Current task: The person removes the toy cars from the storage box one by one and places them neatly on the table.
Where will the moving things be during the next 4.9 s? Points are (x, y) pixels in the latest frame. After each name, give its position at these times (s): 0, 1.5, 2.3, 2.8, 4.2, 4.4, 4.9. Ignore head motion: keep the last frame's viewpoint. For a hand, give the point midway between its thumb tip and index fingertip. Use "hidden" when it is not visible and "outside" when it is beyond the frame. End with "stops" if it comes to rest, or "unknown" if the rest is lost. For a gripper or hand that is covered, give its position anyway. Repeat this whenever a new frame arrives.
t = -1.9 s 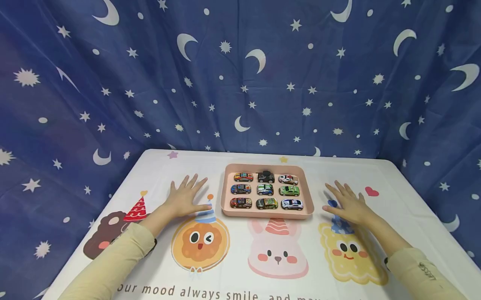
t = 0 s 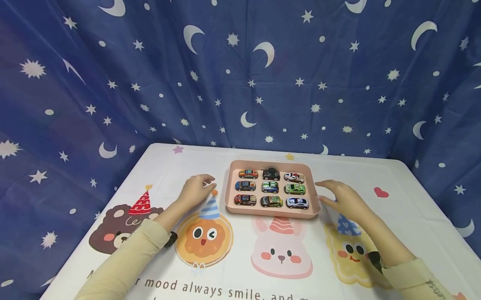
left hand: (214, 182) (228, 182) stops
right hand: (317, 192) (269, 173) (255, 168) (248, 168) (247, 171) (249, 170) (250, 169)

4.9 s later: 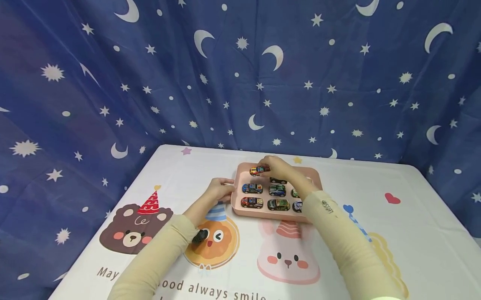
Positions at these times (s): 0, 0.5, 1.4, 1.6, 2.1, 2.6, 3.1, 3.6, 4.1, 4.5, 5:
orange and yellow toy car: (259, 170) (271, 173) (301, 174) (306, 175) (322, 174) (335, 181) (336, 183) stops
right hand: (258, 172) (269, 173) (298, 175) (304, 175) (319, 177) (332, 182) (334, 184) (333, 185) (331, 183) (330, 177) (325, 173)

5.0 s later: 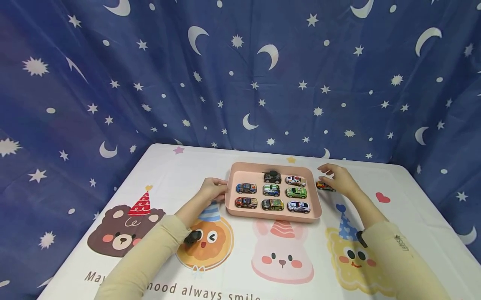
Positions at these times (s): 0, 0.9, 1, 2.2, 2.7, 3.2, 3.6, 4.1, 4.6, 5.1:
right hand: (318, 172) (298, 172) (293, 173) (252, 177) (248, 181) (247, 188) stops

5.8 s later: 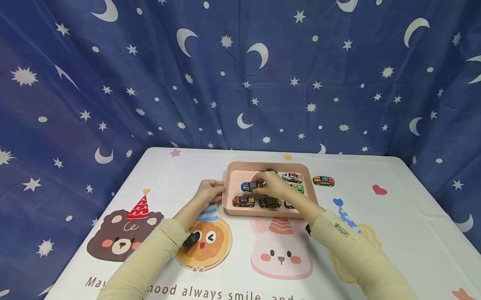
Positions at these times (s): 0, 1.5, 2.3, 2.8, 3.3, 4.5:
blue toy car: (251, 186) (284, 193) (311, 199) (325, 196) (328, 193) (326, 192)
right hand: (252, 187) (285, 193) (312, 199) (326, 197) (329, 193) (326, 190)

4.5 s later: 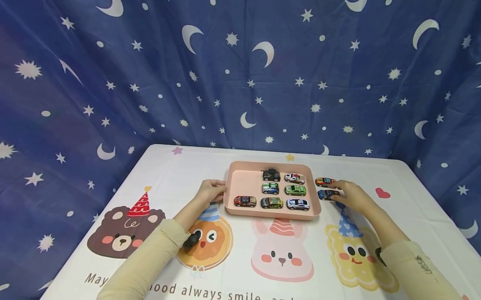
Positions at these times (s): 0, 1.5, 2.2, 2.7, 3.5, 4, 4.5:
right hand: (329, 192) (281, 190) (256, 193) (249, 197) stops

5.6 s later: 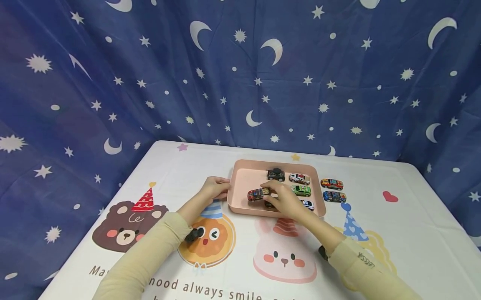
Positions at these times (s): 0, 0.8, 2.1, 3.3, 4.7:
dark red toy car: (259, 194) (278, 192) (328, 198) (339, 213) (339, 214)
right hand: (261, 192) (283, 192) (333, 198) (343, 213) (304, 175)

